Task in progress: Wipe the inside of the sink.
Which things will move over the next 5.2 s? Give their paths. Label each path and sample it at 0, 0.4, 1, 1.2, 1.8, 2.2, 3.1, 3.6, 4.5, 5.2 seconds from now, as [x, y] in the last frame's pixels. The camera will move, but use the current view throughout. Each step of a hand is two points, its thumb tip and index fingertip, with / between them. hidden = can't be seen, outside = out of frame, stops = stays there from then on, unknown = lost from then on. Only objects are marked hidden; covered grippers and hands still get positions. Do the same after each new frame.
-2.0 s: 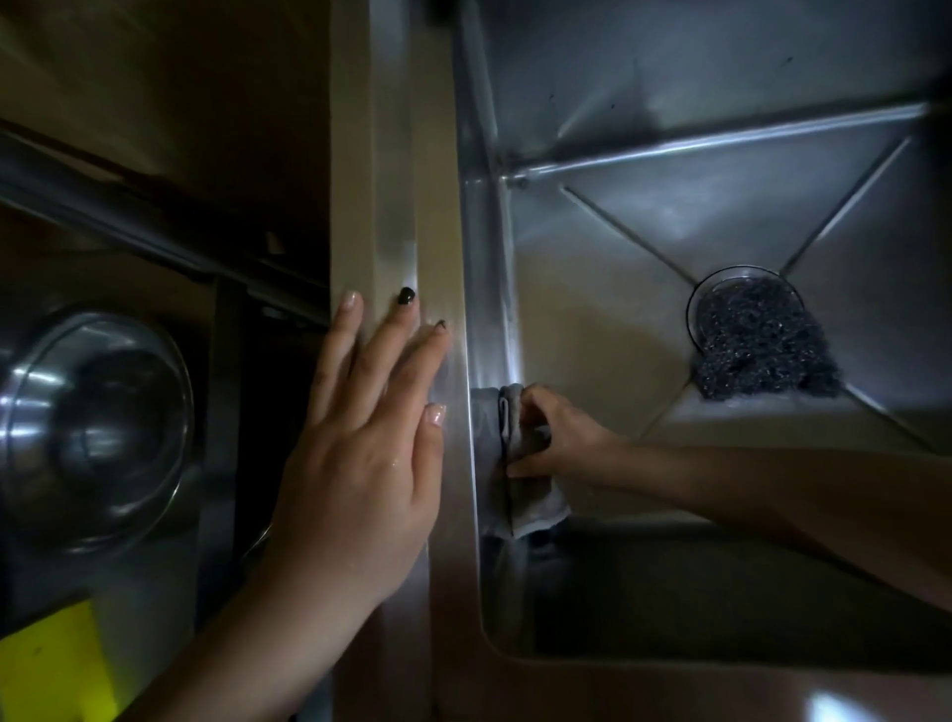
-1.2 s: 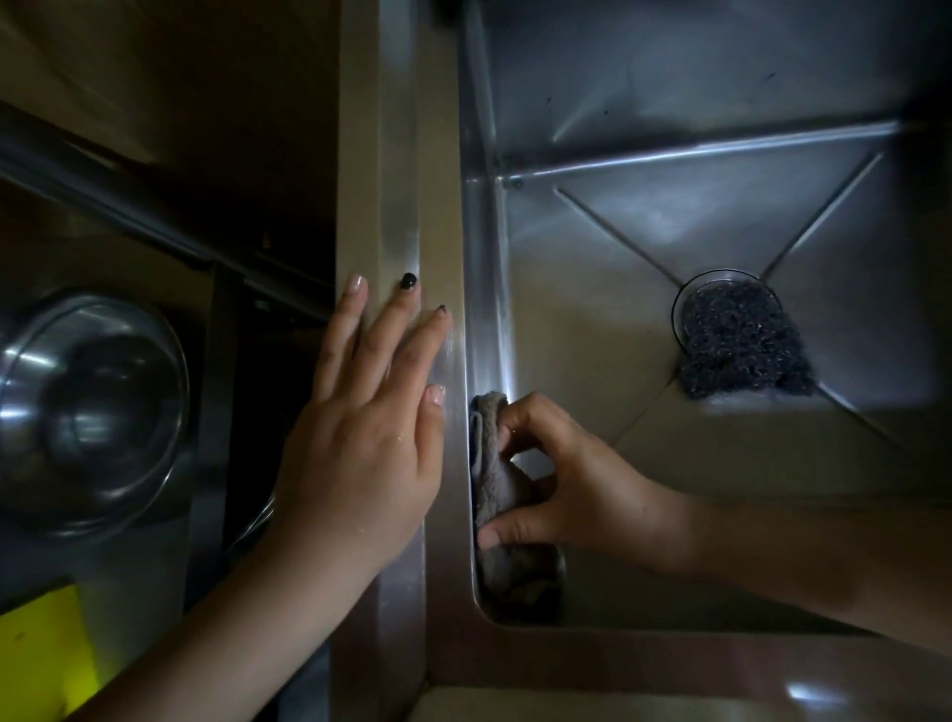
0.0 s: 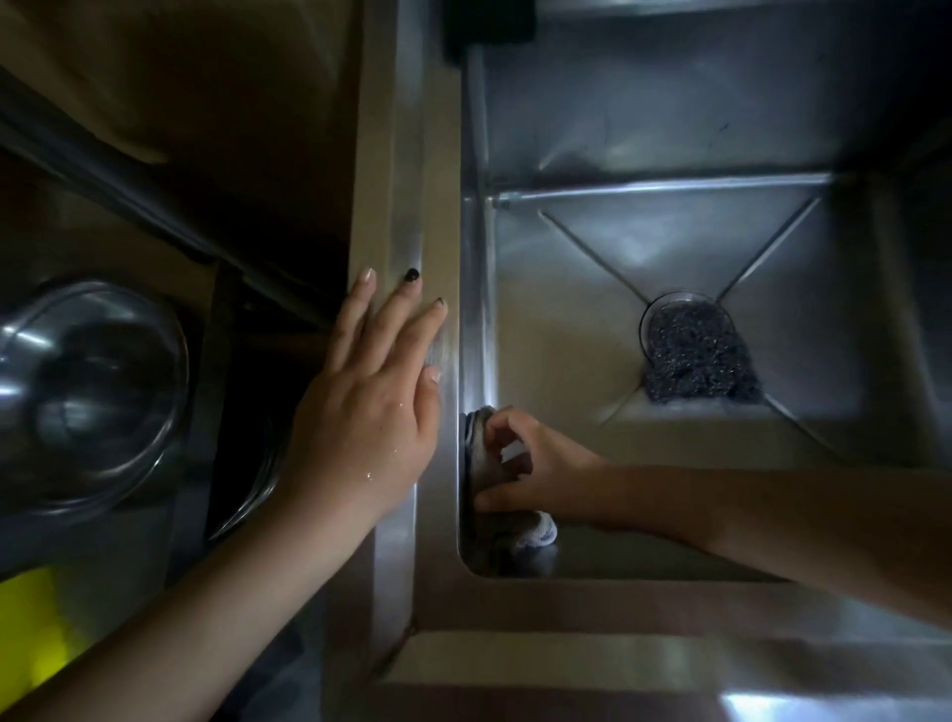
small gray rag: [503, 479] [504, 483] [581, 314] [582, 244] [554, 120] [532, 57] [527, 122] [522, 182] [539, 168] [579, 57]
left hand: [429, 358]/[432, 300] [428, 360]/[441, 314] [478, 230]/[458, 240] [472, 105]/[478, 114] [483, 43]/outside [478, 21]/outside [488, 48]/outside [482, 56]/outside [482, 58]/outside [480, 70]/outside
right hand: [469, 505]/[478, 442] [467, 502]/[485, 444] [554, 296]/[613, 246] [564, 222]/[609, 190] [545, 98]/[594, 88] [506, 47]/[562, 38] [507, 114]/[552, 112] [518, 167]/[557, 169] [533, 161]/[572, 154] [569, 53]/[619, 21]

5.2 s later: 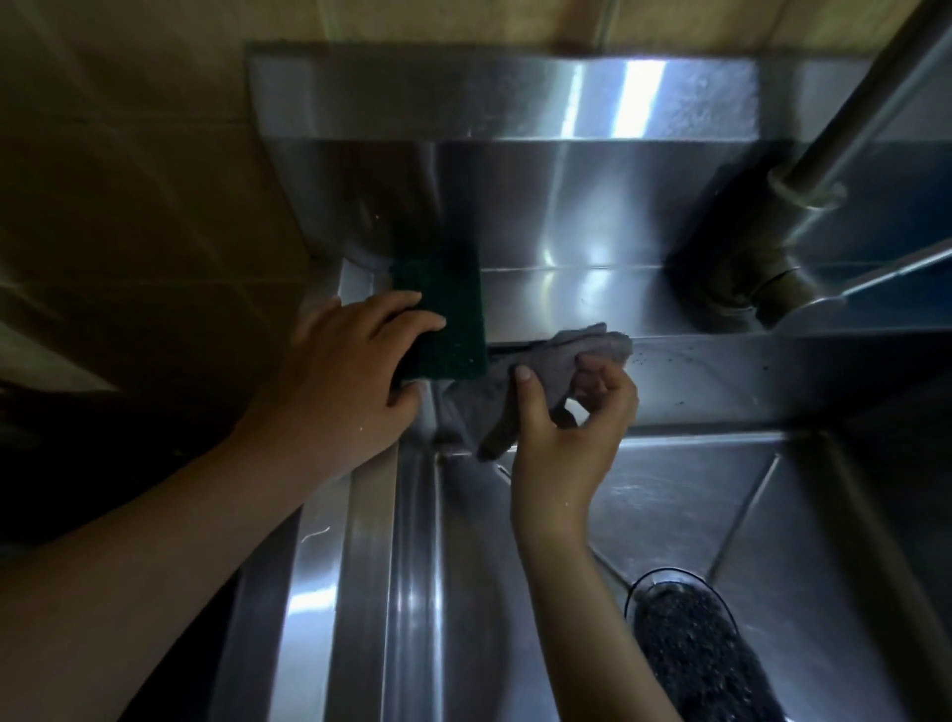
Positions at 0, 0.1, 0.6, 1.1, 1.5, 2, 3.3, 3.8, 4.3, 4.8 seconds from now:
small gray rag: [533, 381] [535, 370] [525, 399] [521, 444] [516, 399] [597, 439] [641, 374] [604, 431] [619, 406] [630, 386]
left hand: [422, 388]/[436, 315] [421, 389]/[435, 316] [419, 385]/[436, 314] [422, 382]/[437, 312] [423, 379]/[439, 312] [422, 345]/[410, 304] [547, 347]/[540, 392] [555, 359]/[537, 390] [553, 356]/[528, 383] [552, 353]/[527, 390]
right hand: [521, 370]/[574, 359] [516, 353]/[568, 344] [519, 383]/[565, 382] [523, 428]/[560, 428] [521, 373]/[569, 383] [593, 411]/[647, 404] [633, 338]/[696, 361] [598, 411]/[641, 421] [621, 378]/[670, 393] [626, 359]/[684, 373]

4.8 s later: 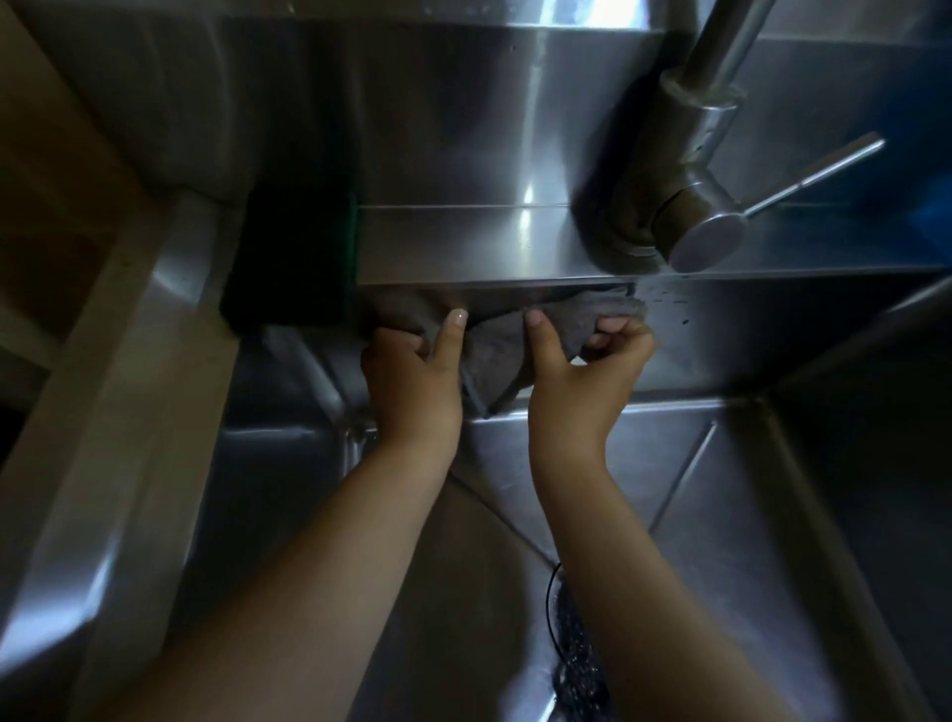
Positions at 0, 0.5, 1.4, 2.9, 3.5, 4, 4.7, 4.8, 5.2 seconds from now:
small gray rag: [535, 339] [510, 415] [643, 363] [577, 404] [652, 330] [659, 322] [603, 410] [607, 415] [677, 414]
left hand: [453, 305]/[430, 350] [449, 306]/[426, 344] [531, 324]/[511, 357] [558, 290]/[527, 331] [558, 290]/[517, 319] [561, 295]/[527, 322] [558, 297]/[539, 336] [558, 298]/[543, 335] [600, 346]/[566, 346]
right hand: [532, 310]/[591, 322] [516, 393]/[555, 391] [648, 329]/[715, 331] [572, 385]/[619, 388] [661, 288]/[721, 314] [664, 282]/[729, 301] [611, 384]/[653, 389] [617, 387]/[660, 395] [685, 382]/[727, 393]

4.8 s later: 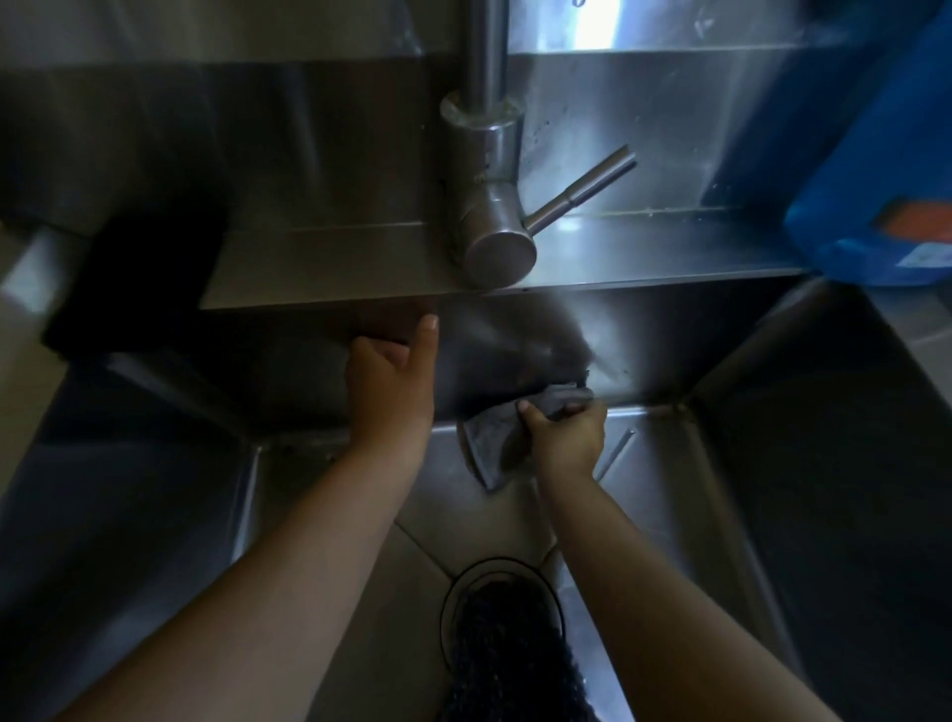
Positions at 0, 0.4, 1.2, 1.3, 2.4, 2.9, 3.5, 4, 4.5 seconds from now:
small gray rag: [516, 426] [566, 424] [623, 334] [620, 336] [639, 349] [639, 344] [680, 345] [665, 371] [633, 412]
left hand: [422, 313]/[403, 350] [463, 360]/[430, 360] [509, 331]/[457, 334] [506, 331]/[457, 332] [508, 327]/[459, 333] [509, 328]/[460, 333] [513, 323]/[473, 330] stops
right hand: [525, 397]/[569, 404] [573, 392]/[616, 401] [621, 300]/[688, 317] [617, 306]/[683, 321] [643, 314]/[700, 318] [640, 315]/[699, 318] [692, 311]/[746, 318] [684, 343]/[728, 345] [651, 381]/[699, 387]

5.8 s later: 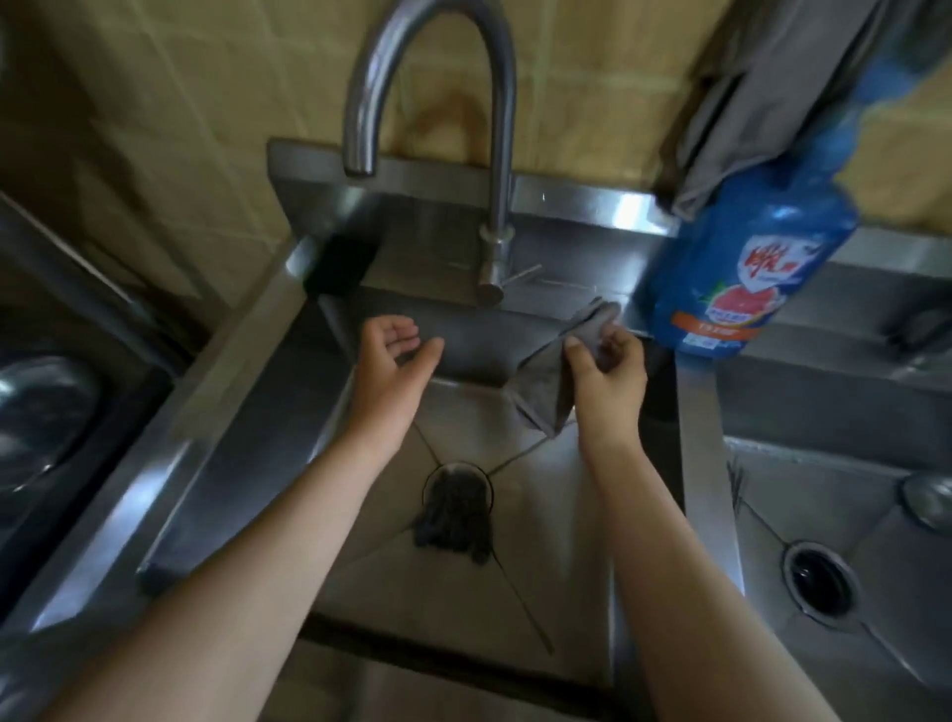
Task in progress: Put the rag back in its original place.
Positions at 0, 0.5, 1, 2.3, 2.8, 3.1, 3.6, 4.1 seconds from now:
small gray rag: [559, 366] [539, 320] [512, 234] hidden hidden hidden outside outside
left hand: [435, 339]/[411, 323] [290, 272]/[253, 251] outside unknown
right hand: [572, 339]/[600, 320] [571, 266]/[594, 232] [558, 111]/[550, 72] unknown

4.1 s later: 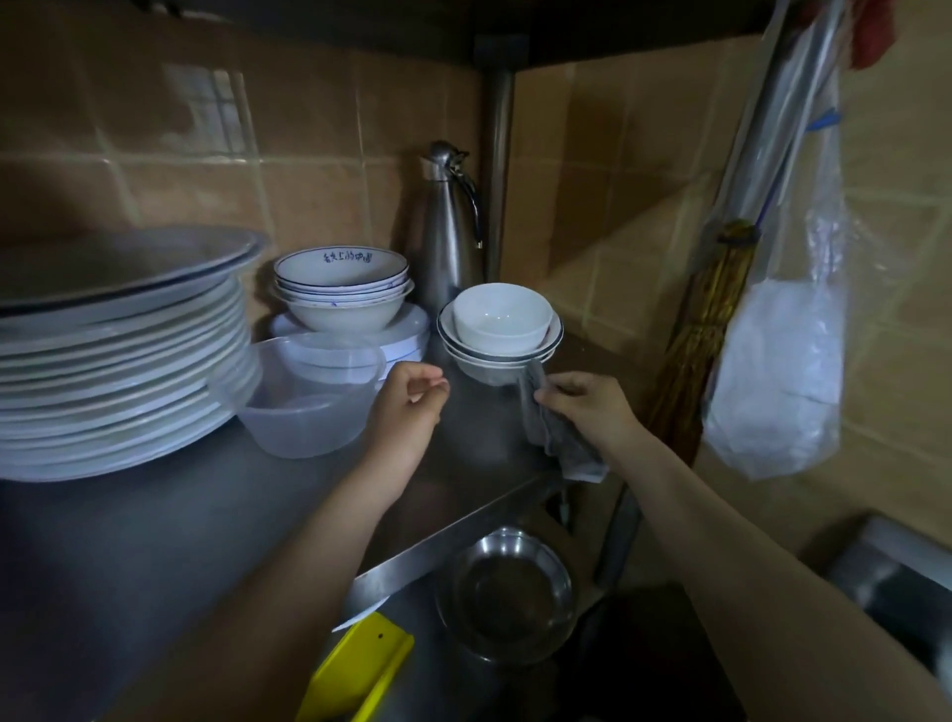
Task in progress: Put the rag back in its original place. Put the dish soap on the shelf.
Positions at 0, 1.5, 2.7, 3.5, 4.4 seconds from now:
small gray rag: [559, 426] [560, 447] hidden hidden hidden
left hand: [442, 382]/[443, 375] [523, 390]/[524, 377] unknown
right hand: [533, 392]/[534, 383] [637, 400]/[649, 381] unknown

